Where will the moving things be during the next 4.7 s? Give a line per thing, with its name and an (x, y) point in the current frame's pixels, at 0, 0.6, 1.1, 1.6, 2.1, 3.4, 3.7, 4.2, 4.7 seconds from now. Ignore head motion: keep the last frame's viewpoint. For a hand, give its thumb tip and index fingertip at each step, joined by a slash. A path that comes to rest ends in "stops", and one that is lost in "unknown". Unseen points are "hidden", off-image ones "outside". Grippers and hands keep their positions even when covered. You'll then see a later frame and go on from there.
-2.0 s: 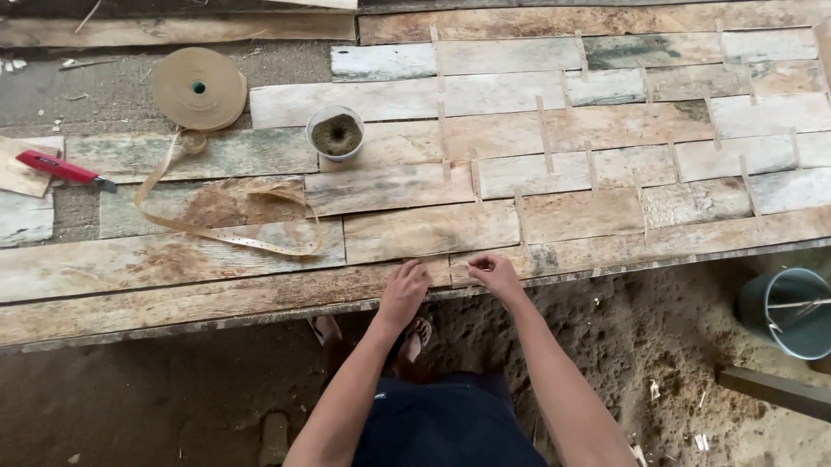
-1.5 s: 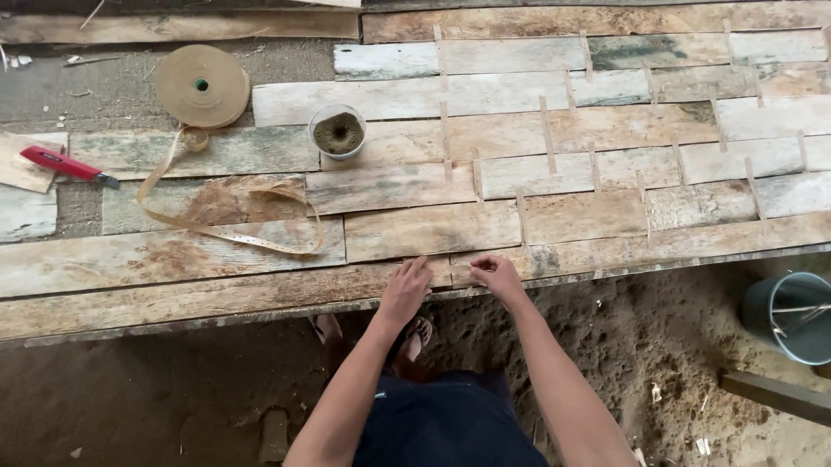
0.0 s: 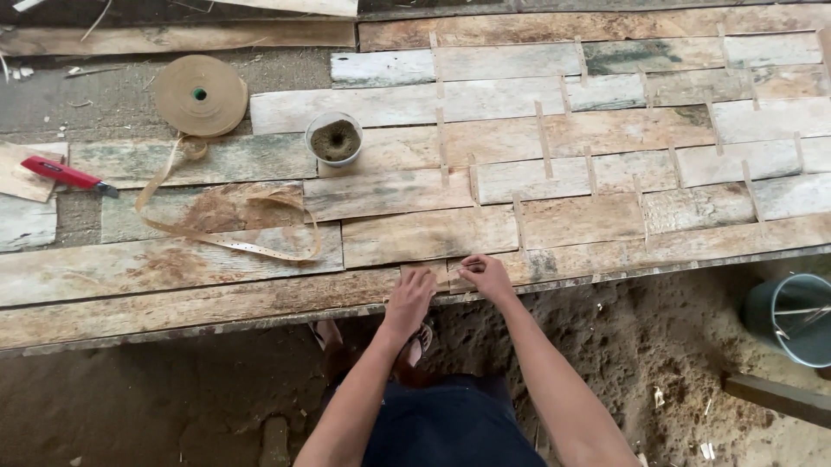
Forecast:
long loose strip of brown paper tape: (221, 241) (221, 241) (221, 241) (221, 241) (221, 241) (221, 241) (221, 241) (221, 241) (241, 255)
left hand: (433, 291)/(433, 280) (428, 294)/(427, 274) (441, 302)/(441, 283) (442, 306)/(444, 284) (439, 307)/(445, 284) (443, 311)/(450, 283) (403, 313)/(408, 294) (292, 338)/(298, 327) (266, 253)/(274, 245)
right hand: (458, 274)/(460, 262) (463, 274)/(465, 262) (461, 273)/(463, 262) (458, 277)/(458, 265) (471, 270)/(463, 261) (468, 300)/(452, 275) (453, 284)/(452, 267) (408, 285)/(403, 285) (311, 222)/(320, 203)

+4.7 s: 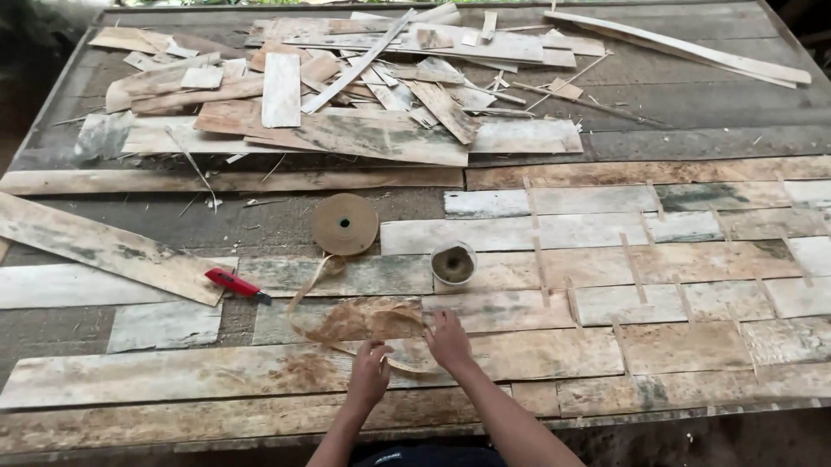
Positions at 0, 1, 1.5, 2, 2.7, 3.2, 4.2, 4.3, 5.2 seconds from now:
long loose strip of brown paper tape: (370, 359) (390, 353) (385, 353) (386, 353) (385, 350) (379, 350) stops
left hand: (386, 357)/(393, 350) (425, 295)/(427, 289) (421, 295)/(416, 289) (419, 296)/(411, 285) (411, 290)/(393, 279) (396, 287)/(381, 263) (389, 323)/(393, 304) (388, 321)/(390, 303) (389, 326)/(393, 312)
right hand: (425, 329)/(432, 312) (428, 303)/(430, 304) (416, 302)/(421, 297) (420, 301)/(420, 296) (410, 296)/(410, 296) (384, 306)/(391, 294) (466, 258)/(459, 254) (468, 263)/(460, 254) (443, 269)/(449, 262)

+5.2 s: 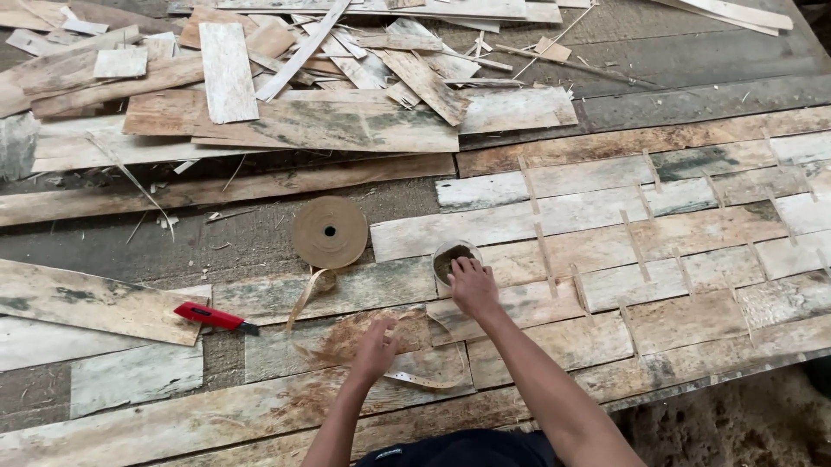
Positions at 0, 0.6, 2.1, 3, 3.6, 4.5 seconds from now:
short piece of brown paper tape: (458, 267) (459, 267) (446, 304) (554, 382) (562, 385) (568, 384)
left hand: (397, 341)/(399, 325) (397, 339)/(397, 323) (431, 313)/(425, 304) (537, 378)/(537, 373) (544, 384)/(540, 382) (553, 382)/(553, 384)
right hand: (448, 274)/(453, 264) (446, 273)/(453, 265) (457, 304)/(462, 298) (575, 389)/(571, 386) (577, 389)/(573, 388) (585, 396)/(586, 392)

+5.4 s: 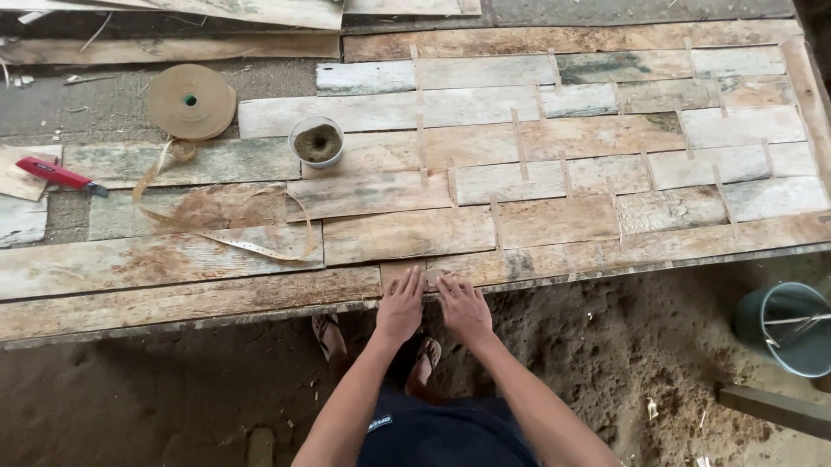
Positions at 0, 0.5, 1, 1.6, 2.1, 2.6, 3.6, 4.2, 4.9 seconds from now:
long loose strip of brown paper tape: (231, 241) (231, 241) (231, 241) (243, 250) (216, 247) (257, 231) (255, 224) (246, 220) (237, 216)
short piece of brown paper tape: (430, 279) (429, 278) (405, 278) hidden hidden hidden hidden hidden hidden
left hand: (420, 303)/(424, 276) (427, 304)/(428, 277) (391, 298)/(393, 287) (270, 273)/(264, 285) (262, 222)/(265, 226) (277, 192)/(279, 184) (273, 188)/(267, 178) (264, 184)/(250, 174) (246, 179)/(225, 146)
right hand: (437, 301)/(436, 280) (432, 299)/(432, 278) (412, 270)/(423, 276) (301, 227)/(318, 237) (301, 212)/(295, 219) (290, 189)/(288, 200) (264, 193)/(267, 191) (256, 185)/(258, 183) (256, 186)/(255, 184)

